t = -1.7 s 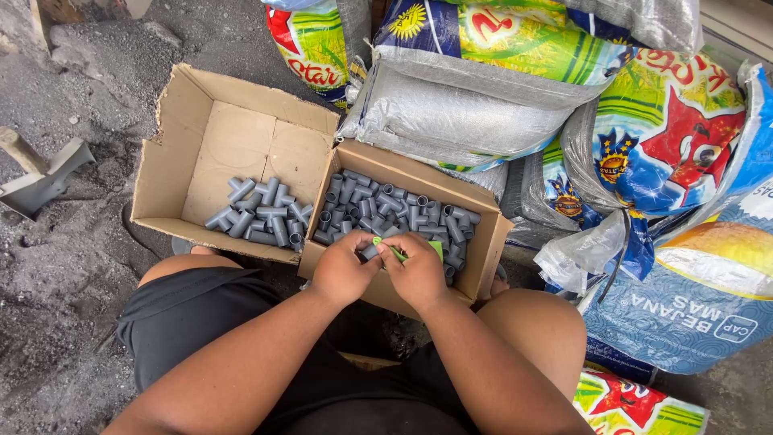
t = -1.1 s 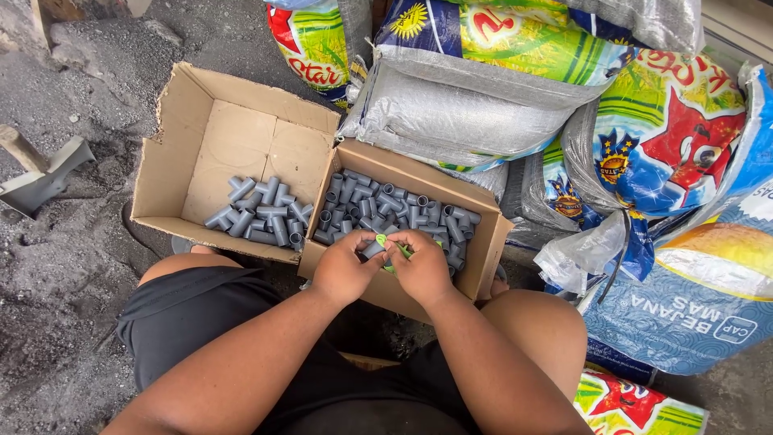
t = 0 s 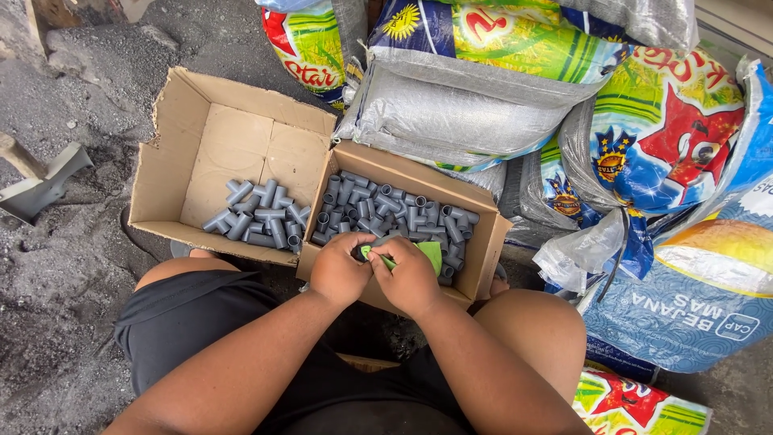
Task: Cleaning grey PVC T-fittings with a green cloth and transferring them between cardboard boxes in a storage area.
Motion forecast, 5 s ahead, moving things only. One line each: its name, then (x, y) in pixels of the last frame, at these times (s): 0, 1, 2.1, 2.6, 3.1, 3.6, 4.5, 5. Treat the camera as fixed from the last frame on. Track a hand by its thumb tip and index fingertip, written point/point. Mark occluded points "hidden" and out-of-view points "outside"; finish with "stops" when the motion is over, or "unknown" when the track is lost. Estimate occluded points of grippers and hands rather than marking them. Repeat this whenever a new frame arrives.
green cloth: (423, 255) (385, 249) (389, 247) (449, 214) (469, 214) (461, 226) (396, 258) (400, 251)
grey PVC T-fitting: (366, 250) (370, 250) (253, 183) stops
grey PVC T-fitting: hidden hidden hidden hidden hidden hidden (380, 256) (358, 252)
left hand: (375, 257)/(372, 241) (351, 233)/(369, 261) (333, 224)/(323, 227) (392, 244)/(388, 236) (384, 237)/(384, 219) (377, 234)/(376, 229) (364, 220)/(382, 236) (350, 219)/(362, 245)
right hand: (373, 257)/(373, 252) (386, 235)/(379, 223) (403, 208)/(401, 199) (499, 164)/(502, 158) (497, 187)/(497, 181) (472, 201)/(471, 195) (393, 243)/(394, 237) (378, 241)/(374, 230)

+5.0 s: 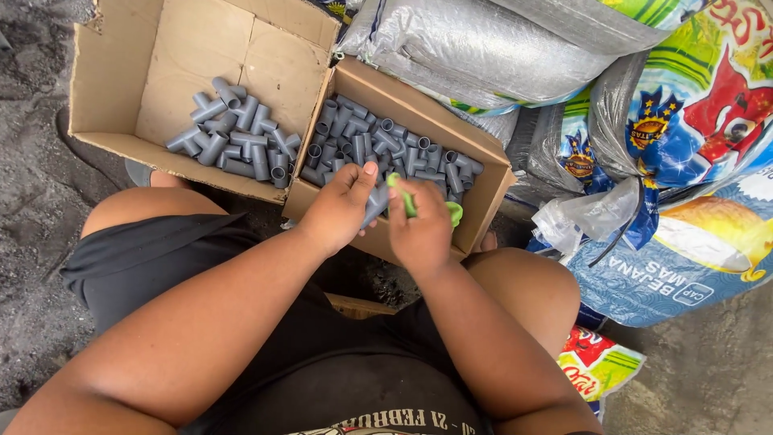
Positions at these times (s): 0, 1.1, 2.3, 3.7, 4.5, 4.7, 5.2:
green cloth: (423, 205) (415, 209) (418, 204) (393, 205) (402, 209) (409, 209) (431, 213)
grey PVC T-fitting: (376, 202) (376, 186) (380, 174) (371, 168) (371, 171) stops
left hand: (372, 163)/(379, 193) (393, 182)/(380, 184) (368, 156)/(375, 165) (368, 164)/(368, 155) stops
right hand: (399, 192)/(396, 178) (396, 196)/(388, 182) (385, 197)/(380, 168) (389, 190)/(387, 168) (384, 198)/(382, 170) (387, 200)/(386, 172) (370, 207)/(369, 181)

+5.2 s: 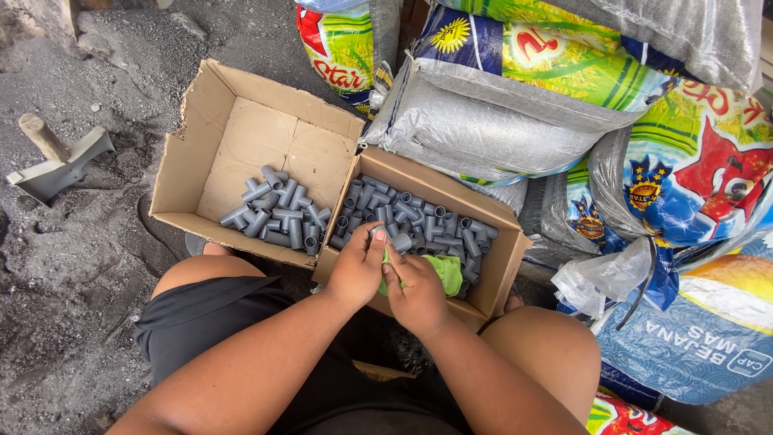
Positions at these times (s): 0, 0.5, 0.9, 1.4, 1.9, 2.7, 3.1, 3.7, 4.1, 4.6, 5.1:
green cloth: (442, 272) (443, 273) (445, 273) (424, 275) (419, 273) (436, 273) (443, 273) (410, 272) (408, 271) (408, 273) (415, 274)
left hand: (379, 231)/(384, 225) (377, 232)/(384, 224) (390, 243)/(384, 216) (390, 245)/(378, 217) (380, 237)/(389, 223) (399, 248)/(385, 218) (394, 246)/(386, 222) (400, 253)/(395, 218) (396, 248)/(389, 220) (401, 247)/(396, 237) (404, 250)/(395, 245)
right hand: (387, 268)/(385, 245) (386, 268)/(384, 243) (397, 261)/(399, 234) (401, 257)/(400, 232) (400, 255)/(399, 243) (408, 258)/(400, 238) (400, 260)/(397, 240) (422, 249)/(420, 229) (419, 249)/(417, 235) (421, 245)/(420, 231) (416, 252)/(410, 234)

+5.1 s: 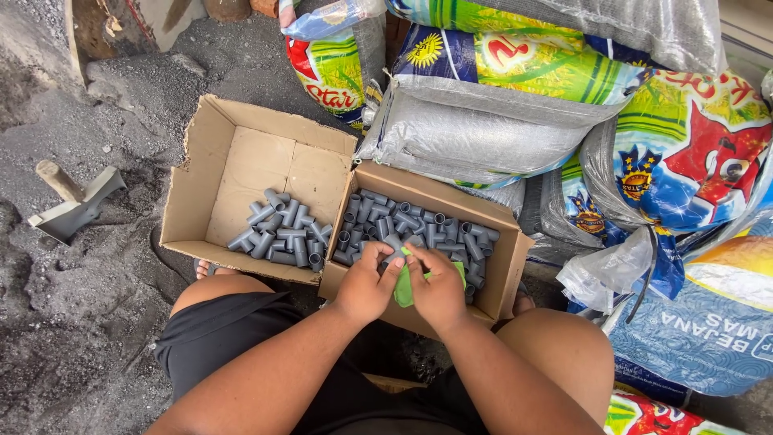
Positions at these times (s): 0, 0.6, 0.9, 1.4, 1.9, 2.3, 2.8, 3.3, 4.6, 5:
green cloth: (413, 282) (432, 280) (425, 280) (433, 280) (435, 280) (437, 279) (438, 277) (438, 276) (433, 277) (431, 277)
left hand: (401, 259)/(392, 255) (393, 257)/(387, 253) (393, 257)/(387, 255) (392, 255)/(387, 252) (389, 253)/(386, 252) (385, 251)/(383, 251) (384, 250)/(381, 250) (394, 259)/(383, 255) (379, 252)/(380, 251) (378, 250)/(378, 252)
right hand: (412, 259)/(405, 243) (399, 267)/(391, 249) (409, 263)/(403, 243) (398, 270)/(392, 250) (396, 272)/(392, 248) (397, 274)/(398, 239) (388, 289)/(397, 237) (388, 285)/(409, 234) (380, 290)/(390, 240) (384, 291)/(393, 240)

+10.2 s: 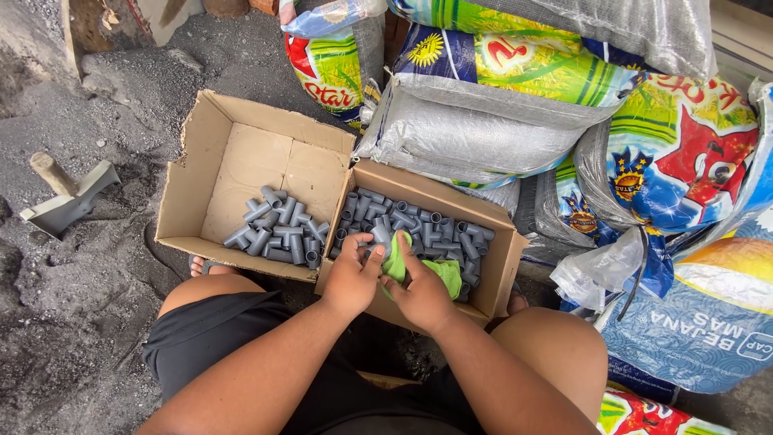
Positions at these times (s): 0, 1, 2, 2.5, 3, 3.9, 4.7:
right hand: (386, 283)/(403, 233) (384, 279)/(392, 234) (378, 287)/(386, 238) (381, 284)/(393, 234) (377, 295)/(384, 239) (381, 295)/(382, 245) (378, 301)/(378, 249)

